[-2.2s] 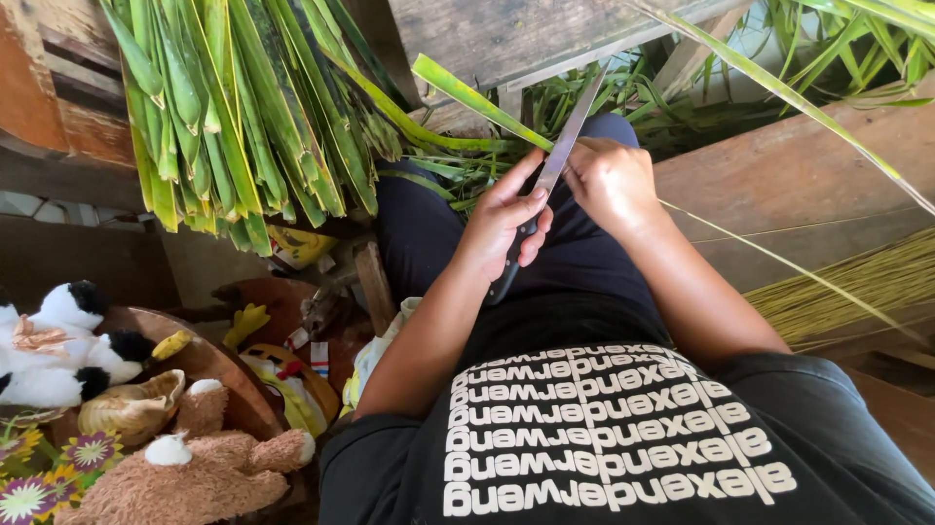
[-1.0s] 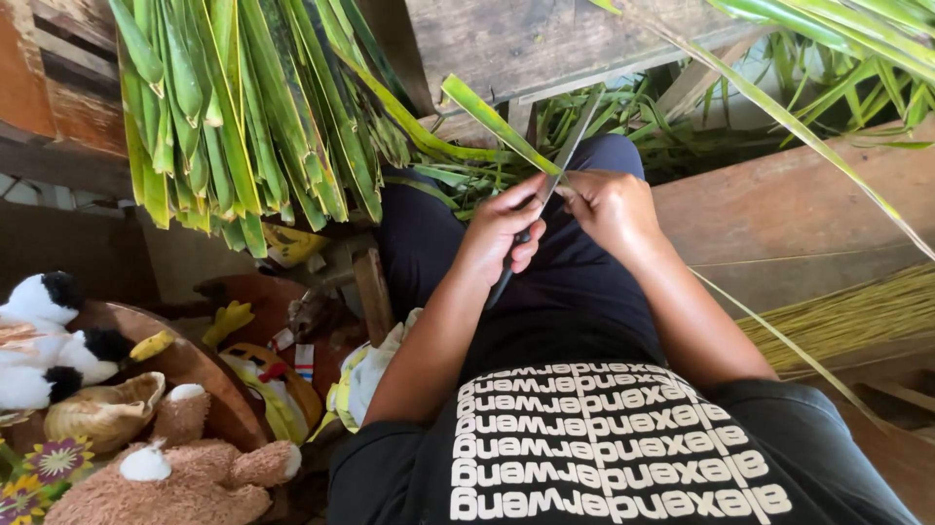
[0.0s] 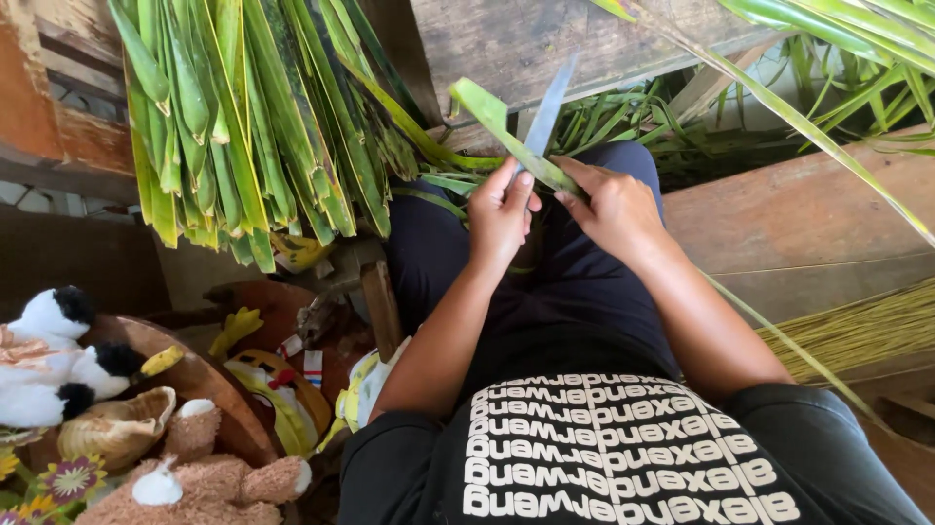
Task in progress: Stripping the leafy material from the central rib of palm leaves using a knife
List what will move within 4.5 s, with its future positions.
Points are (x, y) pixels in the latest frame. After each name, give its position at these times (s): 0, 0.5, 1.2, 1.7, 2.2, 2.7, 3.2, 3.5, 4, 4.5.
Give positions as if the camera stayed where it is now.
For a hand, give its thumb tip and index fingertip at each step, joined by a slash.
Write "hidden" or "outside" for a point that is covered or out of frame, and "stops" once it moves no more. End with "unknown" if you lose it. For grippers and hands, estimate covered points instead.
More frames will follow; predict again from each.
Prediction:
black-handled knife: (529, 157) (524, 169) (493, 155) (491, 153) (486, 102) (525, 136) (521, 133) (513, 131) (503, 132) (500, 139)
palm leaf with thin central rib: (643, 230) (635, 238) (661, 235) (660, 240) (677, 196) (656, 191) (664, 202) (678, 215) (696, 227) (694, 195)
left hand: (523, 176)/(516, 153) (517, 182)/(512, 155) (493, 170)/(462, 129) (492, 166)/(480, 132) (484, 117)/(464, 77) (523, 146)/(490, 97) (518, 139)/(483, 100) (510, 139)/(464, 99) (500, 146)/(483, 111) (496, 146)/(486, 118)
right hand: (564, 201)/(559, 165) (563, 201)/(574, 215) (597, 205)/(584, 201) (588, 207)/(574, 201) (591, 153)/(585, 150) (566, 143)/(557, 139) (582, 155)/(571, 154) (586, 165)/(576, 163) (584, 168)/(579, 160) (602, 159)/(594, 156)

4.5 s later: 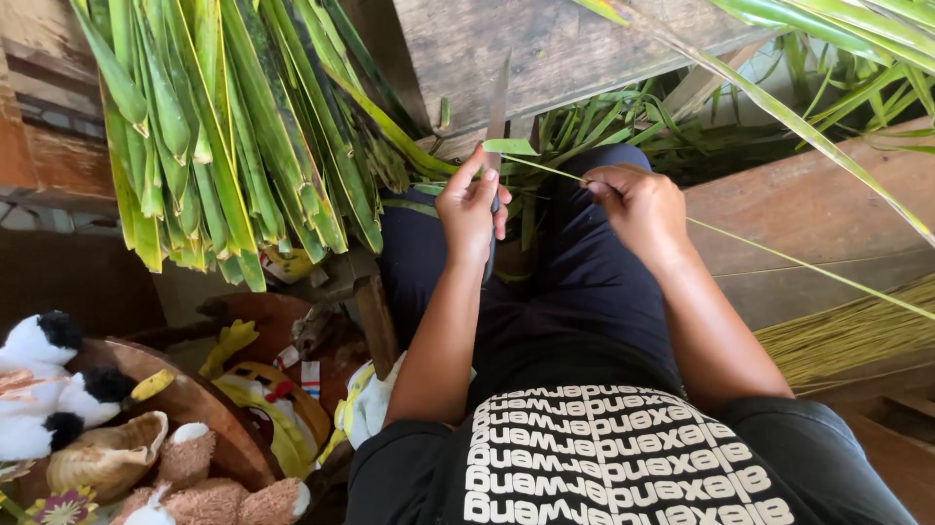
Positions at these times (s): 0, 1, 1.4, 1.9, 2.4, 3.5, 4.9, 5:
black-handled knife: (492, 166) (481, 178) (566, 190) (550, 185) (514, 172) (521, 185) (535, 209) (540, 214)
palm leaf with thin central rib: (690, 220) (637, 211) (606, 192) (612, 206) (622, 225) (632, 242) (588, 200) (578, 201)
left hand: (489, 173)/(478, 146) (478, 173)/(457, 138) (560, 207)/(551, 159) (542, 201)/(535, 163) (513, 186)/(505, 158) (523, 188)/(514, 158) (535, 223)/(532, 194) (539, 222)/(532, 170)
right hand: (596, 185)/(587, 182) (598, 201)/(591, 193) (584, 183)/(577, 185) (579, 186)/(569, 185) (583, 206)/(574, 202) (570, 199)/(561, 201) (558, 190)/(556, 188) (555, 192)/(555, 192)

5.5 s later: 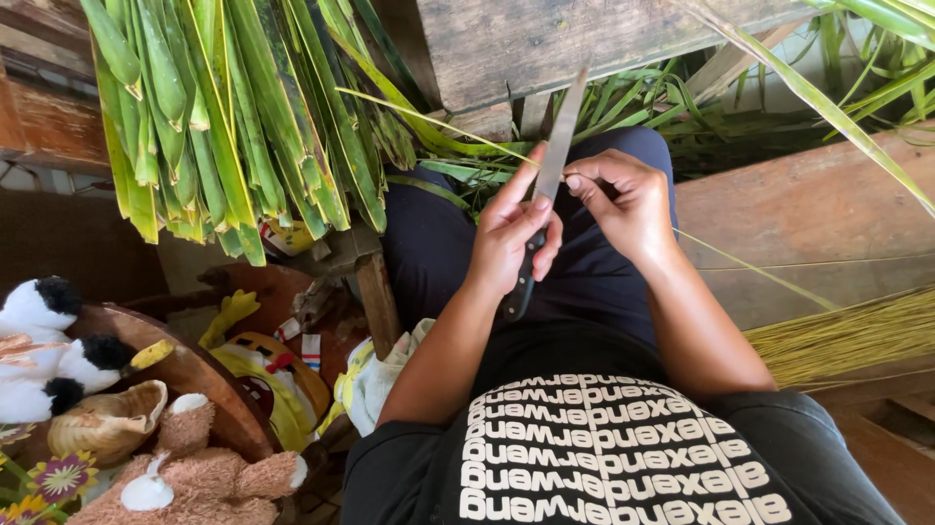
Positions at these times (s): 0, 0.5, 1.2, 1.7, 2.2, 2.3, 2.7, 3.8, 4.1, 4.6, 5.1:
black-handled knife: (545, 194) (538, 197) (547, 193) (520, 177) (508, 175) (507, 173) (512, 172) (523, 180) (506, 171) (546, 186) (501, 162)
palm leaf with thin central rib: (596, 191) (592, 182) (601, 190) (614, 195) (611, 190) (616, 190) (610, 189) (620, 194) (623, 196) (624, 195) (653, 212)
left hand: (546, 204)/(537, 146) (543, 200)/(526, 138) (549, 202)/(537, 145) (522, 185)/(506, 134) (509, 183)/(493, 133) (509, 181)/(491, 131) (515, 181)/(499, 131) (525, 184)/(509, 131) (508, 175)/(488, 122) (551, 192)/(534, 135) (502, 168)/(484, 124)
right hand: (570, 176)/(569, 183) (577, 174)/(575, 176) (573, 175)/(569, 173) (573, 174)/(569, 174) (576, 174)/(574, 174) (574, 173)/(573, 173) (563, 162)/(555, 157) (571, 162)/(563, 160) (574, 168)/(568, 163) (567, 164)/(563, 164) (580, 173)/(576, 173)

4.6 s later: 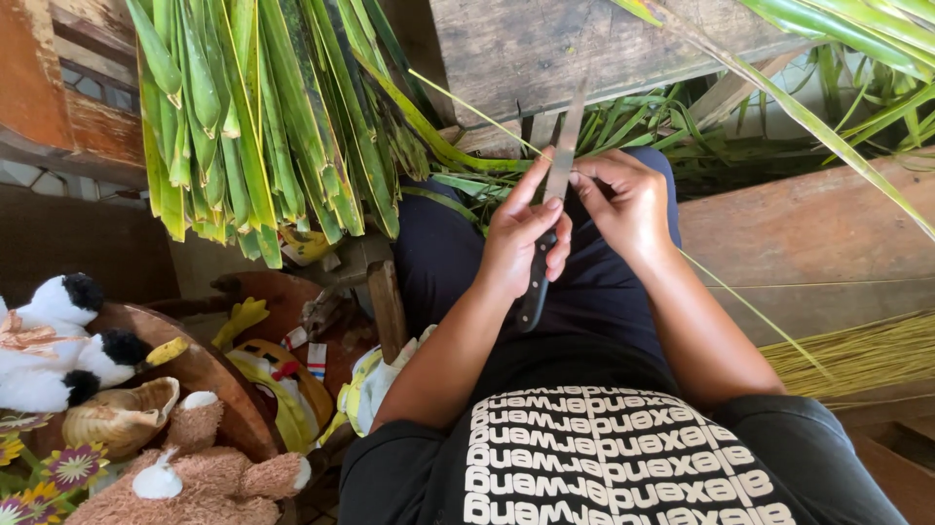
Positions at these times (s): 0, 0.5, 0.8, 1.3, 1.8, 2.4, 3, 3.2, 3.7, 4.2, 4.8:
black-handled knife: (554, 197) (511, 173) (547, 193) (533, 191) (513, 186) (540, 197) (520, 183) (518, 179) (560, 213) (559, 214) (527, 194)
palm leaf with thin central rib: (628, 207) (656, 225) (675, 243) (664, 243) (674, 251) (699, 262) (716, 268) (708, 264) (710, 274) (701, 271) (702, 270)
left hand: (558, 203)/(543, 149) (512, 179)/(495, 137) (549, 198)/(529, 148) (535, 198)/(519, 158) (512, 189)/(498, 151) (542, 200)/(531, 161) (521, 181)/(506, 149) (520, 180)/(504, 145) (565, 214)/(549, 159) (564, 216)/(553, 162) (528, 197)/(515, 156)
right hand: (575, 176)/(570, 176) (587, 185)/(583, 185) (575, 184)/(570, 176) (564, 186)/(559, 186) (566, 195)/(563, 192) (570, 187)/(565, 185) (586, 192)/(582, 191) (590, 190)/(584, 192) (590, 176)/(587, 175) (583, 181)/(582, 185) (576, 191)/(573, 190)

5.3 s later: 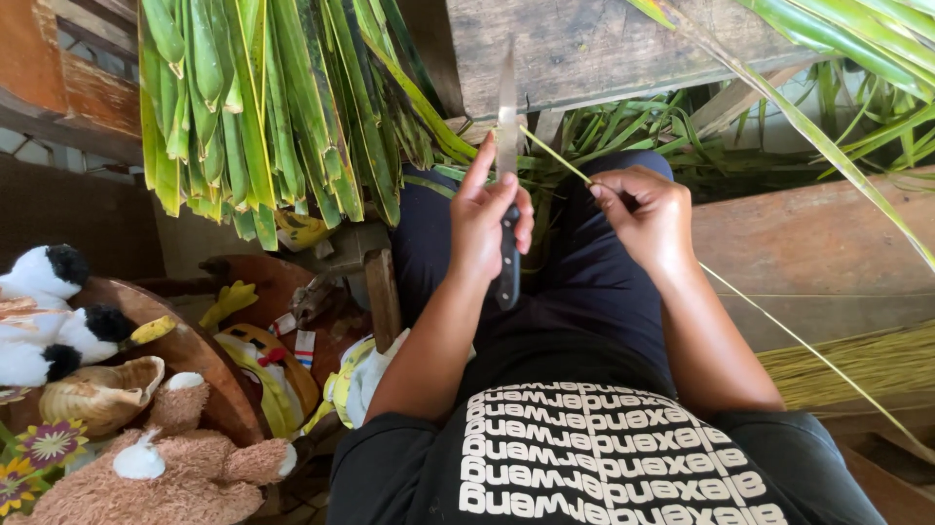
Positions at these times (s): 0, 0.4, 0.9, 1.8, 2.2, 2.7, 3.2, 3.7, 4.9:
black-handled knife: (507, 172) (518, 184) (582, 216) (542, 200) (538, 199) (568, 216) (535, 199) (562, 216) (552, 208)
palm leaf with thin central rib: (711, 273) (665, 242) (637, 212) (648, 229) (646, 228) (649, 222) (655, 226) (649, 226) (634, 218)
left hand: (511, 179)/(488, 133) (518, 184)/(502, 138) (582, 222)/(577, 167) (546, 200)/(536, 146) (541, 200)/(535, 152) (572, 216)/(560, 159) (538, 199)/(530, 154) (565, 215)/(560, 162) (554, 210)/(540, 158)

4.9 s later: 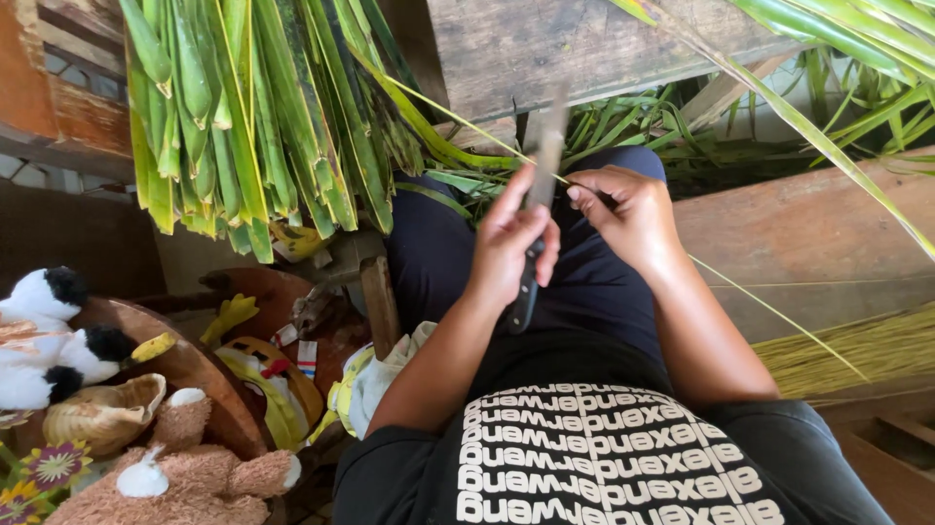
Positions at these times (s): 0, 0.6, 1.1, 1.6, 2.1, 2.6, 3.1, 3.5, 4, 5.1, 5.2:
black-handled knife: (539, 209) (569, 222) (542, 203) (524, 202) (565, 219) (545, 209) (549, 214) (504, 198) (531, 210) (531, 201) (549, 213)
palm leaf with thin central rib: (621, 214) (592, 179) (604, 196) (610, 199) (596, 184) (605, 193) (601, 193) (612, 195) (574, 184) (563, 172) (561, 172)
left hand: (542, 210)/(526, 159) (572, 226)/(560, 164) (543, 209)/(529, 157) (527, 198)/(512, 150) (568, 224)/(555, 166) (547, 212)/(537, 161) (552, 213)/(541, 164) (505, 193)/(481, 149) (534, 207)/(516, 159) (532, 202)/(519, 151) (550, 212)/(535, 157)
right hand: (575, 192)/(569, 188) (588, 183)/(592, 192) (582, 188)/(580, 191) (583, 189)/(577, 190) (584, 182)/(582, 185) (581, 184)/(577, 182) (581, 185)/(574, 183) (589, 187)/(583, 184) (581, 192)/(577, 184) stops

